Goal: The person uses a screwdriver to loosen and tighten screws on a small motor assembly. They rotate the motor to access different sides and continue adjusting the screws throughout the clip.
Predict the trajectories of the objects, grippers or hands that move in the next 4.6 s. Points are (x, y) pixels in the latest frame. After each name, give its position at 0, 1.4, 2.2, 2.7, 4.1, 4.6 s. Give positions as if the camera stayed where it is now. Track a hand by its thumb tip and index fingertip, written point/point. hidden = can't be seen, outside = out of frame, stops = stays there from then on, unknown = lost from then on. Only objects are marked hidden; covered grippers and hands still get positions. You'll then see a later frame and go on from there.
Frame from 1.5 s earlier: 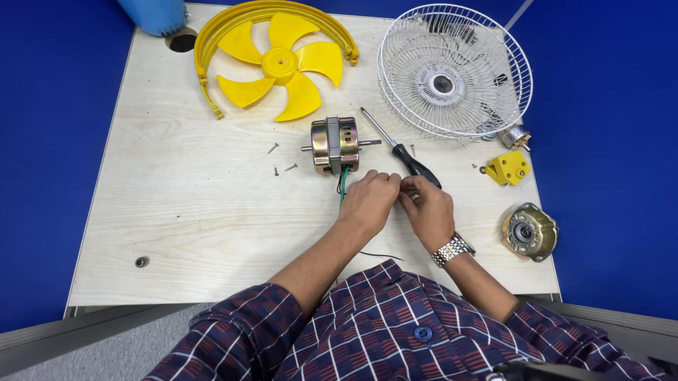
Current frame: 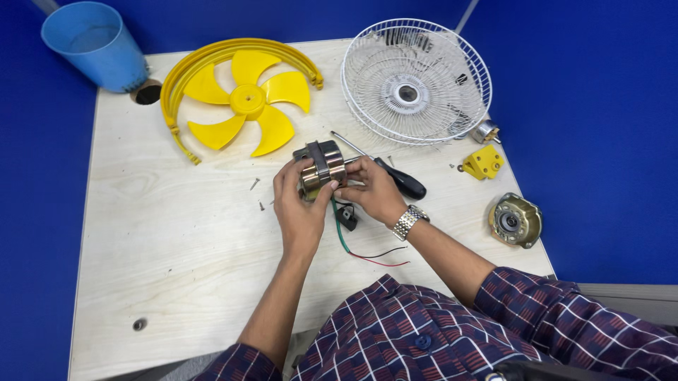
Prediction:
metal fan motor with wires: (320, 167) (325, 158) (329, 150) (331, 147) (307, 155) (306, 155)
black-handled screwdriver: (381, 166) (381, 166) (381, 166) (381, 166) (373, 157) (309, 107)
left hand: (333, 186)/(308, 160) (322, 178)/(324, 170) (321, 166)/(320, 159) (322, 165)/(319, 160) (312, 172)/(293, 169) (311, 173)/(294, 171)
right hand: (337, 194)/(343, 173) (342, 175)/(343, 168) (349, 180)/(340, 164) (346, 185)/(338, 167) (395, 185)/(405, 172) (356, 159)/(338, 146)

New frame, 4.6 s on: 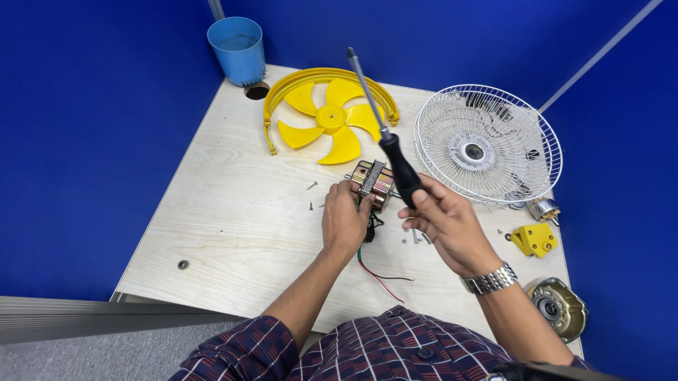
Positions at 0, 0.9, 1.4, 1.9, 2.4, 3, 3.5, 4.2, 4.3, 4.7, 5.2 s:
black-handled screwdriver: (389, 143) (152, 249) (144, 269) (152, 245) (321, 198) (443, 239) (428, 229) (429, 224) (429, 225) (433, 224) (438, 219)
left hand: (372, 199)/(357, 193) (372, 205)/(355, 196) (371, 205)/(354, 195) (372, 204)/(353, 193) (376, 226)/(356, 197) (370, 193)/(359, 181) (367, 193)/(358, 181) (368, 193)/(359, 180) (368, 193)/(360, 181) (359, 186)/(359, 183) (360, 187)/(361, 187)
right hand: (419, 197)/(405, 182) (279, 248)/(248, 225) (281, 242)/(247, 245) (289, 228)/(256, 248) (368, 215)/(328, 184) (454, 268)/(444, 240) (432, 253)/(431, 227) (439, 247)/(438, 227) (438, 248)/(439, 227) (456, 242)/(447, 217) (485, 221)/(480, 219)

